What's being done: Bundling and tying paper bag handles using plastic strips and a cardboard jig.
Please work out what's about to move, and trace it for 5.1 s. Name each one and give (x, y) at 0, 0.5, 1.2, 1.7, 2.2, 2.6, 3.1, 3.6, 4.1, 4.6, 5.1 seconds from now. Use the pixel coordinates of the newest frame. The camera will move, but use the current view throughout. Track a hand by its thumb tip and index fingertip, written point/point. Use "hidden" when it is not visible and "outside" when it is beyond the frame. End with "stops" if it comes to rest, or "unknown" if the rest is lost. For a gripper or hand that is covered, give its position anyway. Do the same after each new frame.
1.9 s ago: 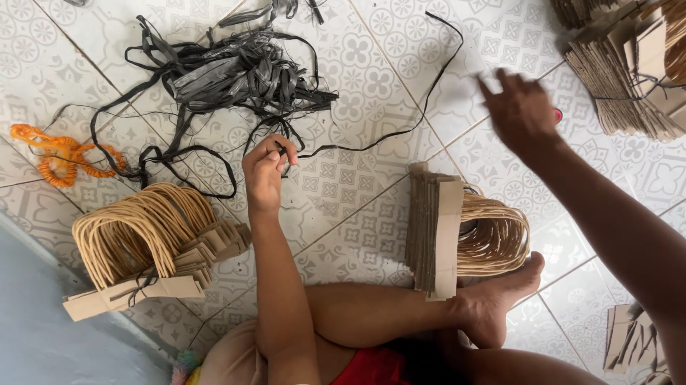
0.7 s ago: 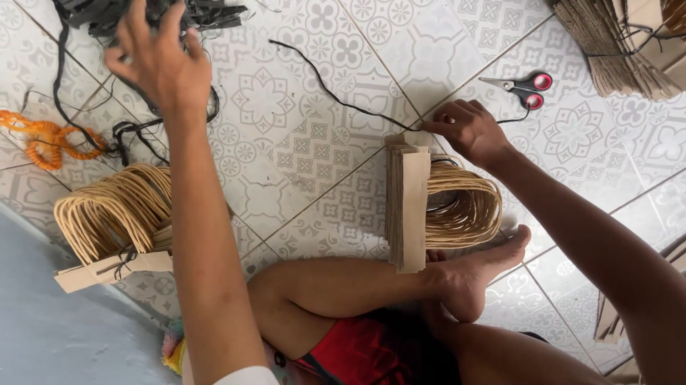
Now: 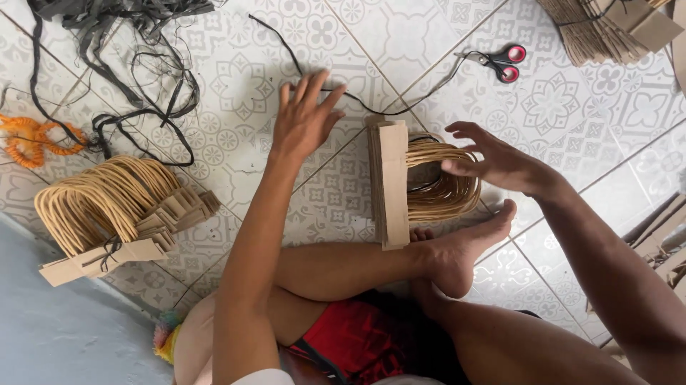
stack of paper bag handles with cardboard tabs: (420, 183) (421, 182) (421, 190) (418, 195) (417, 200) (417, 200) (421, 164) (402, 128) (402, 175) stops
cut black plastic strip: (367, 108) (367, 108) (367, 108) (367, 108) (367, 108) (367, 108) (367, 108) (367, 108) (367, 108) (367, 108) (323, 151)
left hand: (340, 112)/(342, 85) (401, 185)/(361, 155) (400, 194)/(372, 166) (386, 201)/(362, 167) (382, 205)/(362, 167) (379, 203)/(362, 165) (381, 160)/(361, 128) (367, 119)/(346, 100) (371, 165)/(355, 141) (379, 166)/(357, 143) (383, 166)/(355, 144)
right hand: (446, 171)/(451, 129) (441, 160)/(449, 137) (433, 167)/(440, 153) (440, 181)/(443, 154) (449, 184)/(441, 149) (443, 186)/(436, 148) (449, 146)/(444, 109) (423, 109)/(417, 87) (416, 152)/(413, 123) (430, 165)/(439, 117) (415, 169)/(421, 178)

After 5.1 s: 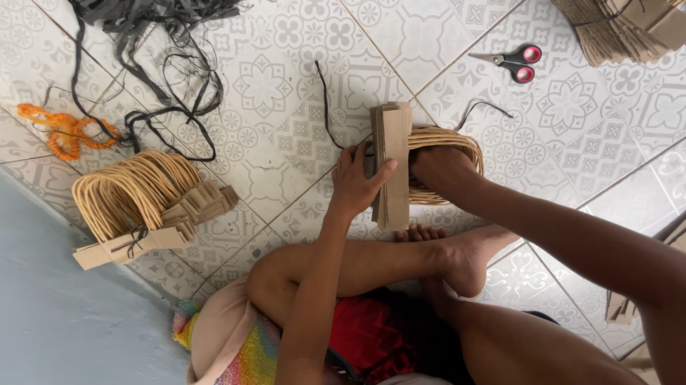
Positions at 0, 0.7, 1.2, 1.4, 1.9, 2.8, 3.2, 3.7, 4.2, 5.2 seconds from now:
cut black plastic strip: (339, 147) (368, 163) (371, 162) (371, 161) (371, 163) (405, 180) (411, 172) (402, 182) (419, 180) (378, 134)
left hand: (396, 160)/(370, 142) (393, 160)/(368, 145) (354, 159)/(358, 161) (352, 156)/(357, 158) (349, 157)/(350, 155) (401, 197)/(374, 163) (382, 195)/(366, 158) (384, 183)/(385, 173) (420, 185)/(415, 145) (392, 165)/(387, 180)
right hand: (429, 170)/(435, 178) (422, 179)/(425, 176) (426, 167)/(425, 170) (422, 173)/(421, 169) (425, 179)/(422, 172) (417, 191)/(406, 191) (411, 191)/(414, 186) (396, 184)/(400, 160) (400, 175)/(398, 162) (401, 178)/(405, 182)

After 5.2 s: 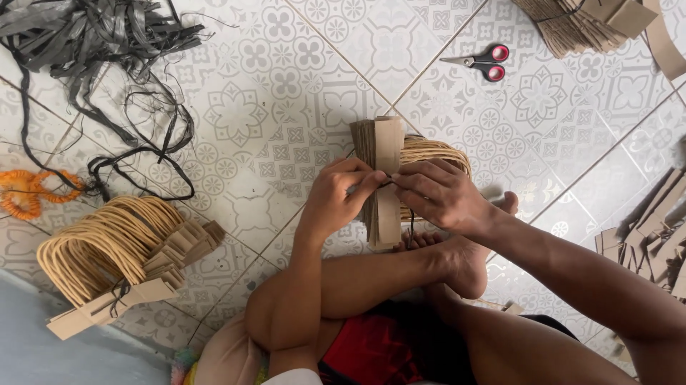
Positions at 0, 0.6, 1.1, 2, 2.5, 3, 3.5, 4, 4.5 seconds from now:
stack of paper bag handles with cardboard tabs: (408, 180) (408, 180) (408, 180) (407, 169) (409, 168) (409, 165) stops
cut black plastic strip: (389, 181) (386, 185) (383, 171) (387, 174) (386, 173) (383, 172) (374, 173) (377, 175) (371, 178)
left hand: (387, 180)/(382, 194) (338, 170)/(345, 176) (348, 172)/(346, 179) (340, 169)/(382, 168) (340, 170)/(386, 166) (342, 171)/(383, 167) (337, 181)/(351, 189) (353, 175)/(360, 170) (339, 174)/(333, 172)
right hand: (398, 193)/(402, 196) (429, 183)/(422, 187) (429, 169)/(434, 176) (421, 175)/(429, 174) (414, 184)/(413, 186) (391, 183)/(391, 169) (385, 170)/(385, 172) (389, 173)/(385, 172) (388, 180)/(384, 180)

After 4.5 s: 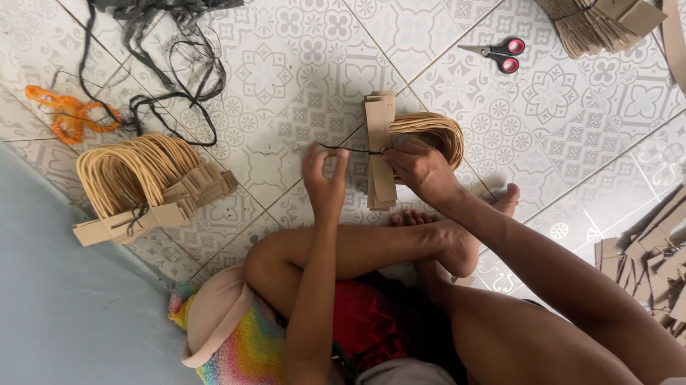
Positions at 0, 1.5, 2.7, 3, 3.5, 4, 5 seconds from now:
left hand: (346, 147)/(342, 147) (369, 150)/(365, 136) (376, 149)/(372, 141) (374, 148)/(374, 143) (372, 150)/(374, 142) (371, 150)/(374, 144) (377, 149)/(372, 148)
right hand: (389, 156)/(385, 156) (389, 154)/(380, 151) (375, 146)/(374, 151) (383, 146)/(380, 146) stops

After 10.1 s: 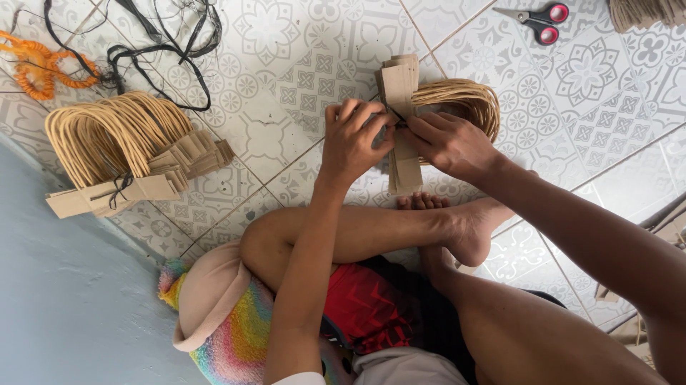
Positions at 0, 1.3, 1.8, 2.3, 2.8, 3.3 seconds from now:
stack of paper bag handles with cardboard tabs: (433, 120) (433, 120) (433, 120) (454, 124) (422, 119) (320, 65)
left hand: (394, 121)/(391, 123) (376, 121)/(374, 131) (386, 134)/(374, 129) (458, 83)/(416, 32) (410, 87)/(377, 68) (303, 108)/(276, 113)
right hand: (408, 134)/(412, 133) (423, 125)/(429, 129) (437, 144)/(444, 145) (444, 166)/(425, 164) (419, 165)/(408, 167) (350, 71)/(371, 26)

